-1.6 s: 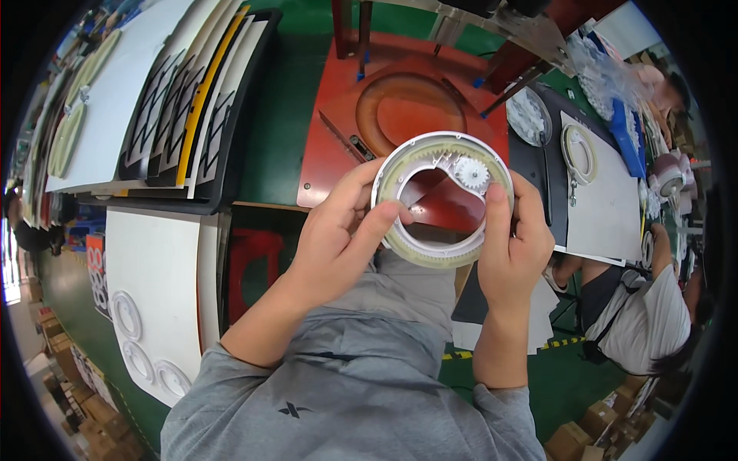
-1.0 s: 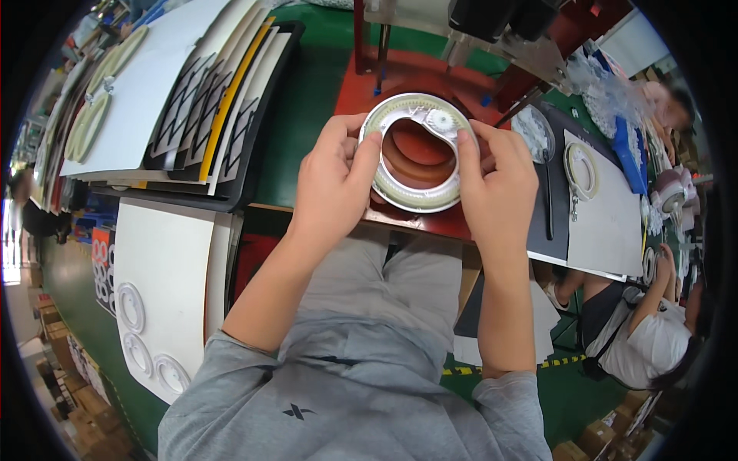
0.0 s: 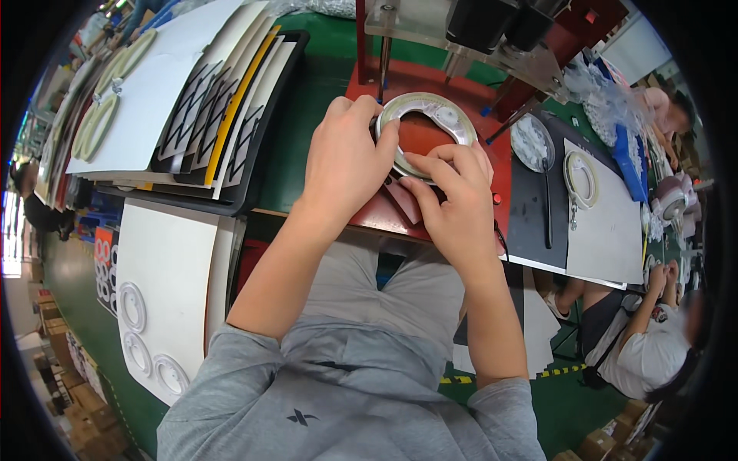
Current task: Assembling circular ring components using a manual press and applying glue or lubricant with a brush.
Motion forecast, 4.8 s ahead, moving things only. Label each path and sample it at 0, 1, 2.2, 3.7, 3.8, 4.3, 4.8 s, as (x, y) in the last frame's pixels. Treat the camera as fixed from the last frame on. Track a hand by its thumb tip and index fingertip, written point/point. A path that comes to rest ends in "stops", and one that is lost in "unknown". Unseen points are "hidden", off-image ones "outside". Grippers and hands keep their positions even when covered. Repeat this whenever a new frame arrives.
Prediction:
pale yellow toothed ring with metal clasp: (426, 137) (423, 143) (434, 129) (443, 123) (444, 124) (444, 117) (442, 123)
left hand: (394, 125)/(377, 116) (391, 157)/(373, 142) (396, 160)/(371, 137) (410, 117)/(393, 99) (409, 116)/(396, 99) (408, 113)/(396, 91) (400, 106)/(395, 90)
right hand: (409, 183)/(414, 162) (427, 181)/(429, 168) (432, 172)/(434, 157) (433, 162)/(435, 147) (431, 163)/(434, 147) (427, 167)/(429, 149) (435, 167)/(465, 110)

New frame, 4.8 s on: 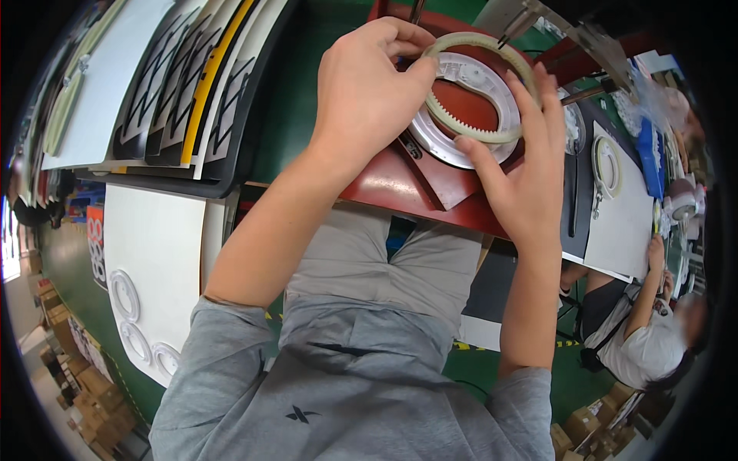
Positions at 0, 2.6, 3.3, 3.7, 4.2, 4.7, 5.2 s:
pale yellow toothed ring with metal clasp: (480, 88) (471, 90) (472, 88) (472, 88) (470, 92) (470, 102) (471, 101)
left hand: (432, 61)/(425, 42) (461, 123)/(460, 91) (343, 101)/(340, 89) (413, 72)/(396, 51) (430, 69)/(420, 39) (424, 66)/(417, 44) (435, 56)/(431, 41)

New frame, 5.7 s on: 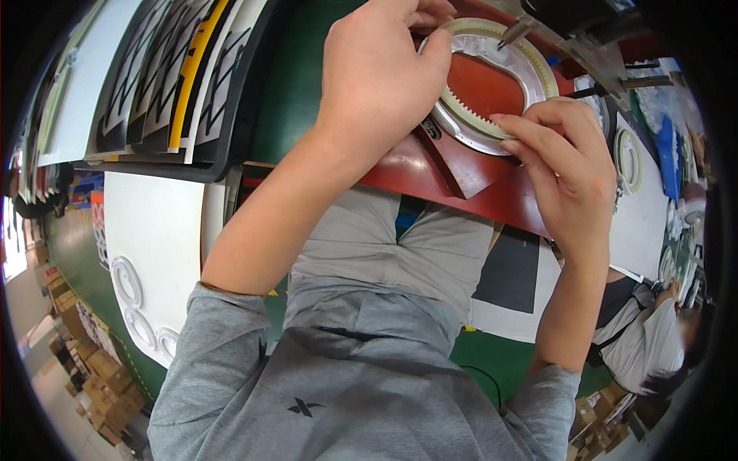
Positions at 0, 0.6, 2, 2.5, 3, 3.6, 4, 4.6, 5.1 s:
white plastic ring housing with small gear: (488, 91) (488, 91) (473, 100) (492, 93) (461, 80) (475, 136) (459, 111) (451, 126) (459, 159)
pale yellow toothed ring with metal clasp: (494, 80) (490, 85) (472, 92) (493, 89) (463, 79) (479, 139) (466, 116) (454, 126) (461, 161)
left hand: (446, 31)/(443, 13) (447, 45)/(449, 24) (443, 38)/(451, 38) (460, 59)/(444, 27) (419, 52)/(395, 23) (443, 192)/(439, 141) (442, 179)/(440, 146) (418, 172)/(425, 156) (402, 142)/(440, 145)
right hand: (516, 145)/(510, 120) (515, 146)/(505, 116) (488, 81)/(521, 49) unknown

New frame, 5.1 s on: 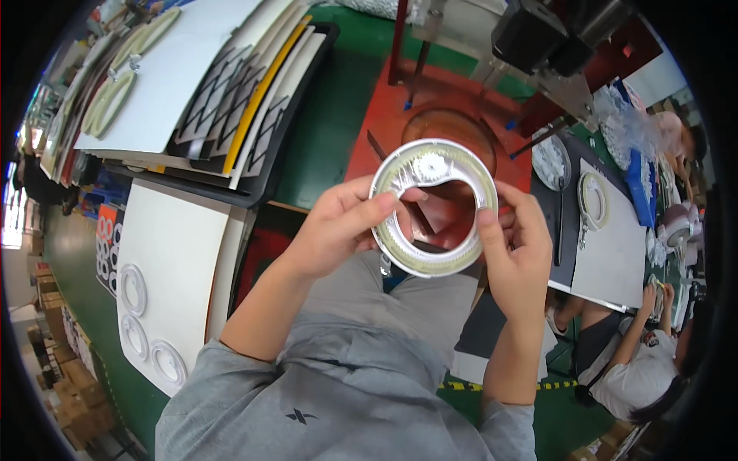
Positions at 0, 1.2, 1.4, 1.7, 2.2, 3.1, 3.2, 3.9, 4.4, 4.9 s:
white plastic ring housing with small gear: (434, 209) (415, 153) (426, 151) (428, 152) (417, 158) (428, 163) (427, 164) (429, 164) (438, 166) (428, 158)
pale yellow toothed ring with metal clasp: (434, 209) (418, 150) (427, 148) (428, 149) (417, 155) (341, 208) (341, 229) (361, 253) (366, 264) (188, 47)
left hand: (389, 191)/(417, 196) (381, 140)/(359, 140) (393, 138)/(371, 135) (387, 137)/(372, 130) (390, 131)/(381, 127) (321, 168)/(323, 146) (320, 186)/(322, 163) (338, 210)/(341, 189) (305, 208)/(305, 180) (147, 59)/(144, 66)
right hand: (482, 212)/(495, 192) (416, 203)/(417, 185) (410, 198)/(419, 181) (402, 201)/(409, 184) (463, 164)/(474, 144) (465, 155)/(467, 132) (459, 154)/(466, 137) (461, 154)/(476, 137) (462, 151)/(485, 146) (404, 207)/(416, 180)

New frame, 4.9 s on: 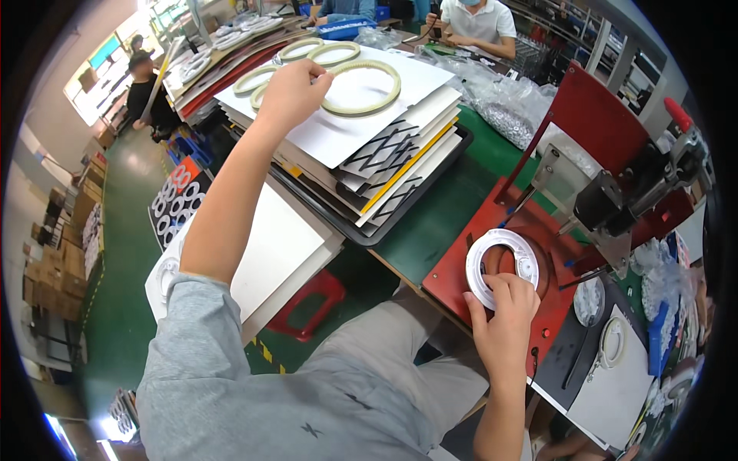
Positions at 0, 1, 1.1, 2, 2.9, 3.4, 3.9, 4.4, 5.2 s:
white plastic ring housing with small gear: (503, 269) (463, 281) (456, 282) (445, 332) (434, 364) (407, 351) (393, 275) (242, 187) (100, 359)
left hand: (331, 78)/(322, 81) (425, 222)/(417, 230) (424, 234)/(419, 244) (414, 312)/(423, 299) (410, 350)/(419, 335) (382, 326)/(393, 322) (381, 243)/(377, 259) (228, 162)/(253, 189) (83, 325)/(112, 346)
right hand: (471, 298)/(489, 282) (439, 341)/(452, 314) (435, 344)/(446, 316) (466, 328)/(493, 309) (450, 347)/(485, 336) (424, 340)/(436, 308) (408, 269)/(417, 221) (253, 160)/(264, 121) (88, 330)/(97, 290)

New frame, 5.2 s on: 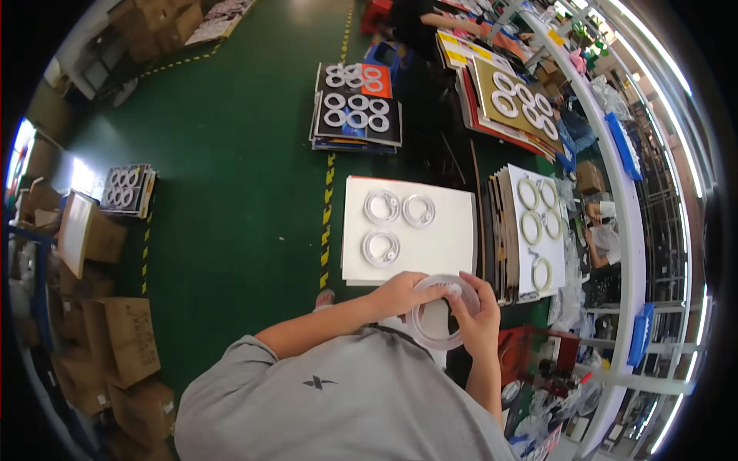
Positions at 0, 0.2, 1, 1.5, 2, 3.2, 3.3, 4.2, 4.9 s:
white plastic ring housing with small gear: (443, 311) (428, 311) (348, 229) (287, 152) (278, 72) outside outside outside (450, 33)
left hand: (445, 289)/(438, 301) (429, 288)/(424, 295) (348, 211)/(347, 221) (293, 135)/(293, 150) (282, 60)/(280, 71) outside outside outside (449, 30)/(448, 32)
right hand: (450, 297)/(461, 279) (432, 293)/(448, 280) (350, 210)/(368, 204) (296, 137)/(313, 134) (285, 58)/(295, 61) outside outside outside outside

